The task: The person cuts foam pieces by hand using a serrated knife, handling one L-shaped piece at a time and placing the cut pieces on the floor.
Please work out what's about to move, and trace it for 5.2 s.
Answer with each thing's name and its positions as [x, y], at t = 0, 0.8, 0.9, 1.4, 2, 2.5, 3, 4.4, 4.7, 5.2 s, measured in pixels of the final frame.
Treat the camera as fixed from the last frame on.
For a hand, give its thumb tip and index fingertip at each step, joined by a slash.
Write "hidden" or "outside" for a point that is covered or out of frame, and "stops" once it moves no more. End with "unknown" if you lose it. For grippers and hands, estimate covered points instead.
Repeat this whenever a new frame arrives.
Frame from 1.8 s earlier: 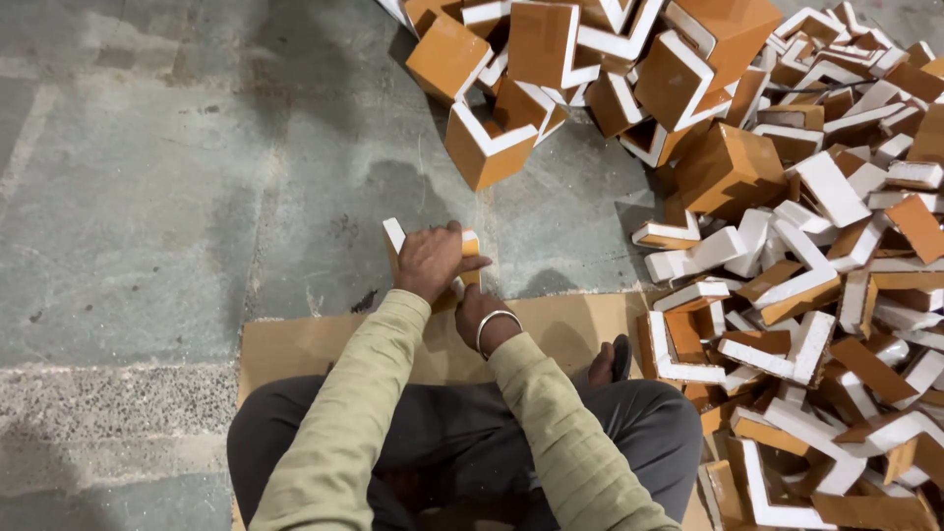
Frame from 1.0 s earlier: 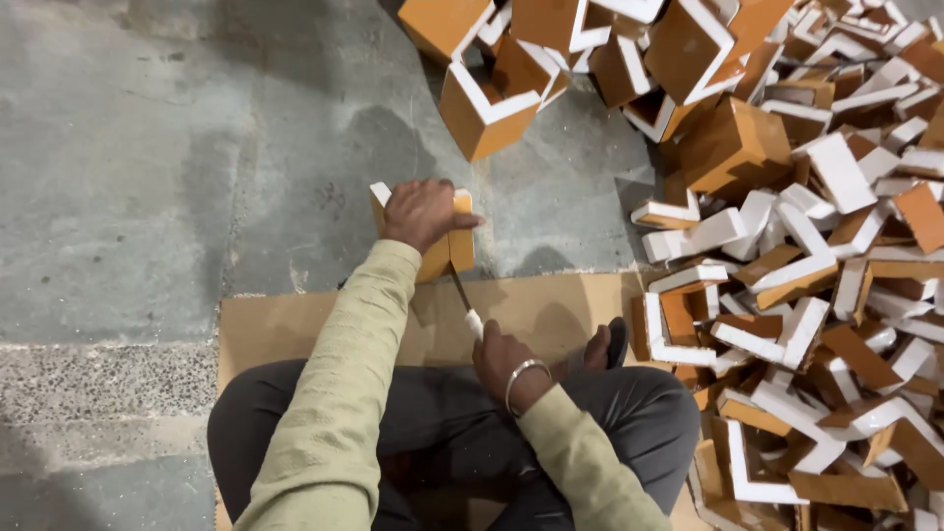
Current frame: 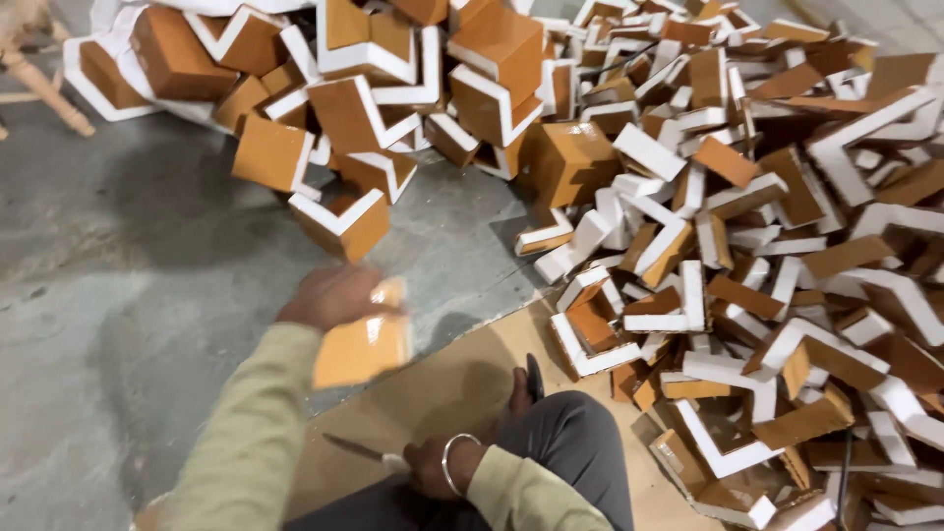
serrated knife with white handle: [372, 453] [373, 465] [372, 468] [371, 423] [371, 369] [340, 374] [335, 377] [323, 353] [337, 365] [342, 368]
orange and white L-shaped foam piece: [361, 339] [80, 378] outside stops
orange and white L-shaped foam piece: [341, 224] [341, 224] [341, 224] [347, 238] [319, 385] [318, 392] [322, 389] [326, 385] stops
left hand: [410, 310]/[383, 278] [188, 337]/[112, 332] [218, 328]/[162, 310] [358, 258]/[343, 235] [269, 382]/[291, 379] [304, 371]/[285, 351] [317, 372]/[293, 359] [311, 369]/[304, 360] stops
right hand: [412, 477]/[419, 466] [414, 486]/[420, 473] [411, 487]/[417, 475] [414, 490]/[418, 474] [393, 413]/[406, 397] [359, 415]/[377, 396] [355, 420]/[373, 408] [343, 386]/[353, 376] [356, 394]/[367, 381] [360, 391]/[369, 381]

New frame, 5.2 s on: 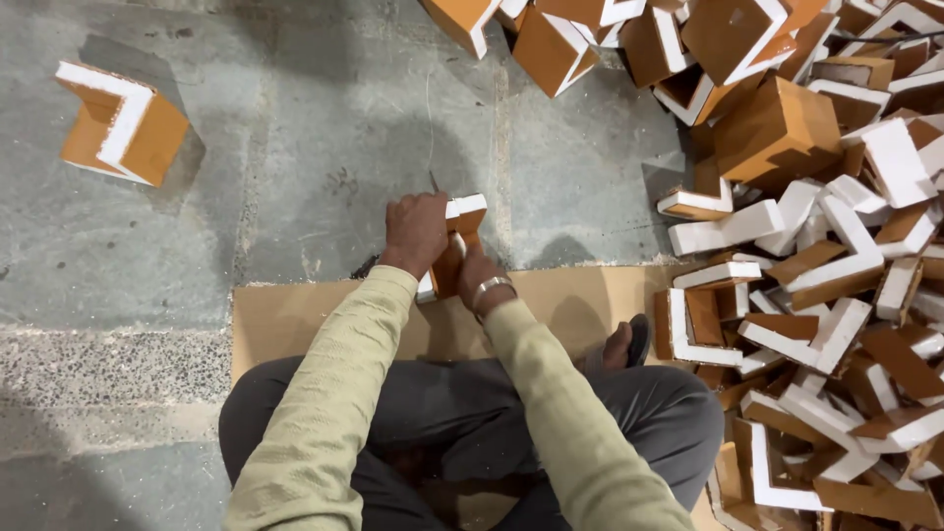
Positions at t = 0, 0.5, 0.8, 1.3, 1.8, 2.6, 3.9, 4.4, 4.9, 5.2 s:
serrated knife with white handle: [457, 239] [456, 247] [464, 274] [453, 260] [456, 255] [454, 254] [456, 243] [452, 243] [462, 269] [474, 267]
orange and white L-shaped foam piece: [448, 246] [449, 247] [449, 248] [437, 230] [433, 219] [429, 216] [428, 210] [427, 211] [430, 221] [439, 225]
left hand: [436, 223]/[442, 211] [434, 226]/[440, 213] [437, 221]/[441, 211] [422, 212]/[417, 191] [418, 204]/[413, 178] [417, 202]/[414, 176] [414, 198]/[409, 172] [414, 198]/[407, 172] [423, 181]/[404, 153] [449, 268]/[450, 236]
right hand: [467, 267]/[475, 262] [459, 257]/[468, 269] [472, 312]/[487, 308] [463, 295]/[475, 286] [461, 293]/[479, 288] [461, 297]/[477, 291] [459, 284]/[475, 276] [457, 284]/[473, 278] [470, 313]/[486, 307] [484, 306]/[501, 302]

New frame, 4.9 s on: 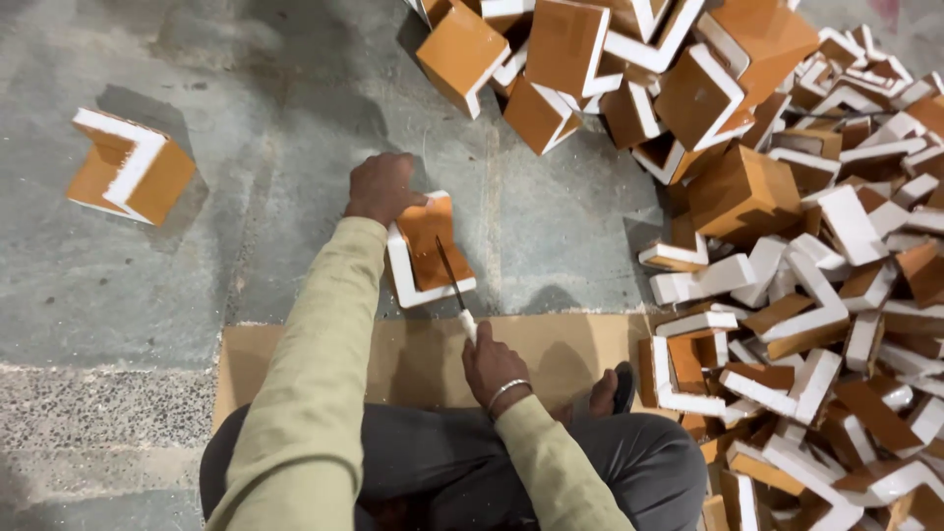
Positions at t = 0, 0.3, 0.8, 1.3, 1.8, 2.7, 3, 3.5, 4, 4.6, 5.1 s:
serrated knife with white handle: [459, 298] [470, 296] [479, 281] [481, 280] [486, 297] [468, 268] [480, 295] [481, 297] [478, 293] [474, 298] [475, 314]
orange and white L-shaped foam piece: [428, 251] [437, 255] [447, 265] [451, 266] [451, 263] [447, 256] [452, 260] [451, 256] [451, 253] [451, 251] [448, 277]
left hand: [422, 213]/[404, 186] [447, 297]/[448, 266] [471, 300]/[457, 276] [474, 301]/[456, 272] [469, 301]/[456, 273] [463, 295]/[456, 266] [463, 296]/[461, 265] [465, 294]/[462, 265] [470, 287]/[465, 262] [469, 285]/[469, 256] [511, 268]/[467, 257]
right hand: [466, 342]/[482, 335] [480, 334]/[496, 330] [488, 330]/[505, 326] [486, 330]/[503, 327] [489, 348]/[504, 345] [479, 312]/[492, 311] [484, 335]/[500, 325] [487, 335]/[501, 330] [490, 329]/[500, 325] [479, 316]/[486, 315] [478, 337]/[490, 335]

